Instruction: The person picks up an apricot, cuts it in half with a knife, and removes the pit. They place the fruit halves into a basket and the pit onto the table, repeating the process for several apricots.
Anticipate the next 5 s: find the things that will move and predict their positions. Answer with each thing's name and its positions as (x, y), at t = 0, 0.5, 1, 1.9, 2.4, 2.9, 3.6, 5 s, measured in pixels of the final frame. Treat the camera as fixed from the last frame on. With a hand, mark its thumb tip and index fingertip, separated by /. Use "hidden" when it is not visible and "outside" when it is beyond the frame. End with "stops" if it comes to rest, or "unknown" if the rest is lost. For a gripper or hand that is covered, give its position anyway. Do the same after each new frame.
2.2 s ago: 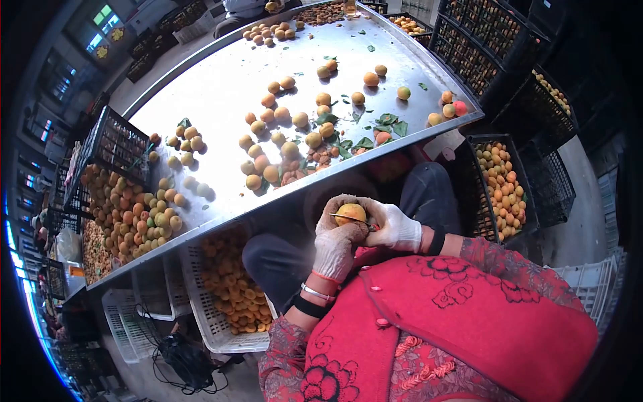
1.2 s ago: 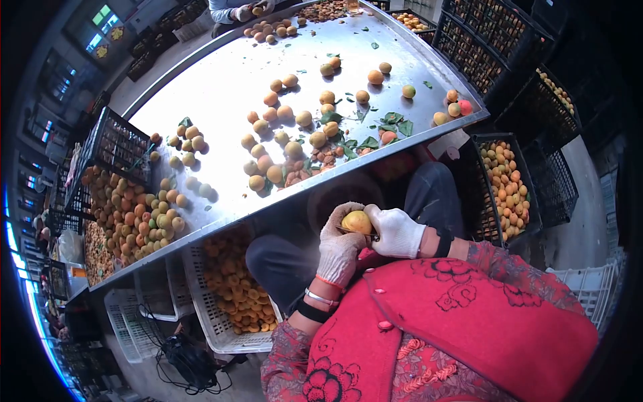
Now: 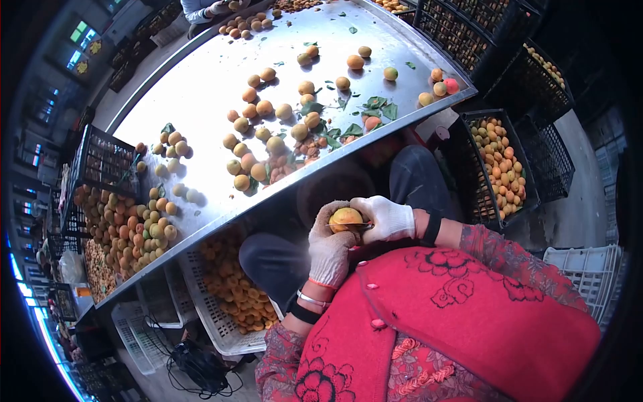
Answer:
red-handled pitting knife: (364, 225) (365, 222) (366, 222) (363, 222) (367, 199) (381, 175) (387, 187) (376, 162)
yellow-orange apricot: (346, 220) (348, 220) (346, 215) (346, 215) (339, 203) (325, 209) (326, 212) (348, 236)
left hand: (355, 238)/(348, 206) (355, 239)/(350, 207) (358, 230)/(345, 202) (353, 226)/(342, 204) (348, 223)/(335, 198) (331, 214)/(329, 193) (325, 212)/(327, 195) (369, 238)/(351, 217)
right hand: (358, 241)/(351, 219) (362, 243)/(352, 221) (357, 232)/(350, 208) (356, 229)/(348, 209) (353, 219)/(337, 193) (360, 181)/(353, 184) (368, 210)/(364, 211) (354, 157)/(351, 175)

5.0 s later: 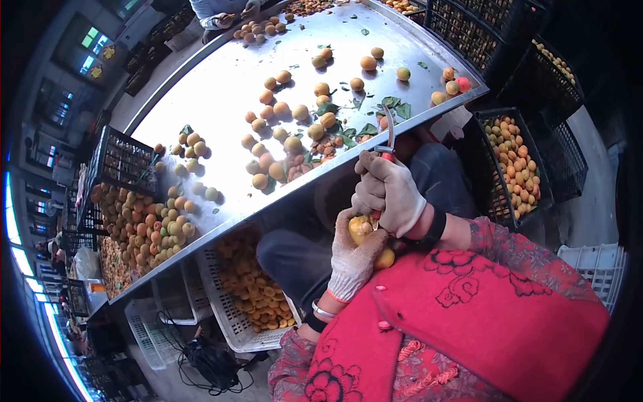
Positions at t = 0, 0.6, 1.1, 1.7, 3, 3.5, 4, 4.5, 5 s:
red-handled pitting knife: (388, 157) (389, 157) (385, 156) (369, 199) (336, 62) (313, 85) (323, 128) (341, 187) (359, 200)
yellow-orange apricot: (363, 230) (366, 221) (368, 211) (359, 218) hidden hidden hidden hidden hidden
yellow-orange apricot: (321, 89) (321, 89) (321, 89) (321, 89) (321, 89) (317, 90) (318, 143) (325, 196) (344, 209)
left hand: (383, 232)/(365, 212) (385, 223)/(366, 205) (375, 219)/(367, 200) (367, 219)/(360, 200) (281, 172)/(275, 162) (301, 160)/(299, 151) (306, 142)/(316, 132) (304, 194)/(322, 179) (350, 210)/(344, 195)
right hand: (367, 153)/(365, 170) (373, 147)/(371, 164) (371, 149)/(370, 162) (362, 218)/(356, 202) (333, 75)/(339, 68) (322, 90)/(319, 85) (325, 151)/(308, 133) (344, 196)/(347, 192) (361, 219)/(369, 211)

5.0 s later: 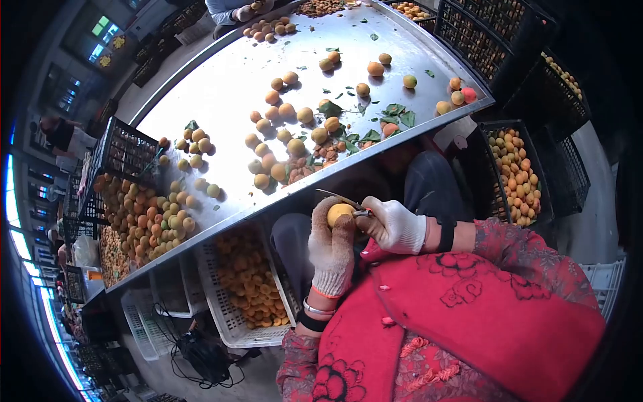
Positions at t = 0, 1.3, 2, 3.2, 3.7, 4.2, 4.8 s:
red-handled pitting knife: (357, 207) (368, 212) (359, 213) (341, 183) (338, 178) (338, 180) hidden
yellow-orange apricot: (341, 215) (337, 199) (337, 197) (340, 188) (340, 184) (338, 188) (326, 199)
left hand: (346, 217)/(341, 201) (313, 208)/(338, 182) (312, 199)/(350, 183) (343, 192)/(336, 173) (334, 189)/(343, 179) (336, 185)/(343, 179) (330, 193)/(328, 182)
right hand: (357, 226)/(366, 219) (362, 227)/(367, 216) (354, 226)/(358, 211) (359, 212)/(361, 211) (351, 210)/(346, 206) (353, 206)/(340, 198) (349, 216)/(344, 211)

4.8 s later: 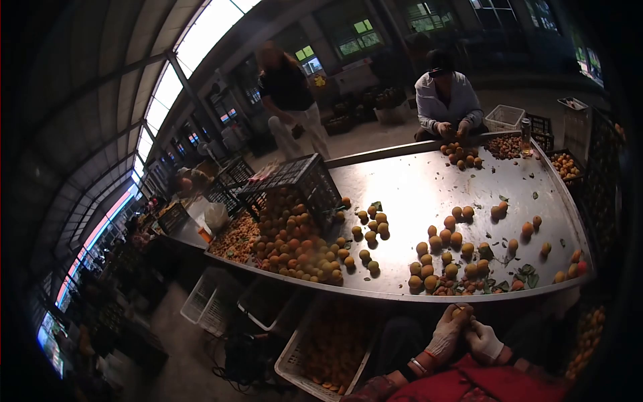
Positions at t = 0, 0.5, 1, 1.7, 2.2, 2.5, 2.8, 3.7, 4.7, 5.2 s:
yellow-orange apricot: (460, 315) (462, 318) (466, 317) (466, 325) (463, 332) (463, 335) (463, 335) (459, 317) (462, 332) (462, 334)
left hand: (466, 311)/(467, 304) (467, 314)/(468, 308) (466, 317)/(469, 305) (471, 327)/(472, 314) (469, 339)/(471, 324) (467, 339)/(470, 326) (466, 340)/(470, 327) (456, 319)/(456, 303) (458, 328)/(466, 321) (457, 326)/(465, 324)
right hand: (465, 333)/(463, 329) (468, 334)/(462, 339) (469, 336)/(473, 326) (464, 340)/(473, 320) (464, 346)/(471, 331) (462, 348)/(468, 332) (460, 348)/(465, 331) (465, 339)/(471, 316) (458, 344)/(464, 333) (459, 346)/(466, 332)

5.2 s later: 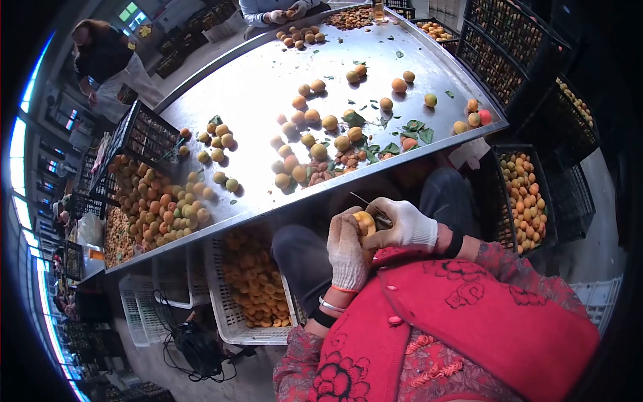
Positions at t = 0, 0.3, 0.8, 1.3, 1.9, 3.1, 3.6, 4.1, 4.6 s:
red-handled pitting knife: (376, 209) (382, 210) (384, 214) (386, 197) (384, 197) (416, 185) (414, 169) (415, 184) (424, 163)
yellow-orange apricot: (363, 224) (374, 226) (376, 231) (368, 221) (368, 227) (366, 233) (373, 238) (382, 239) (376, 233)
left hand: (351, 217)/(361, 210) (361, 220)/(368, 218) (363, 219)/(374, 224) (376, 222)/(369, 210) (384, 231)/(368, 210) (383, 234)/(370, 218) (394, 241)/(380, 227) (401, 247)/(391, 228) (391, 235)/(387, 223)
right hand: (367, 242)/(367, 219) (374, 246)/(371, 224) (379, 247)/(378, 228) (376, 206)/(374, 210) (376, 206)/(372, 210) (380, 185)/(375, 183) (392, 169)/(380, 184) (404, 166)/(399, 180) (405, 174)/(395, 175)

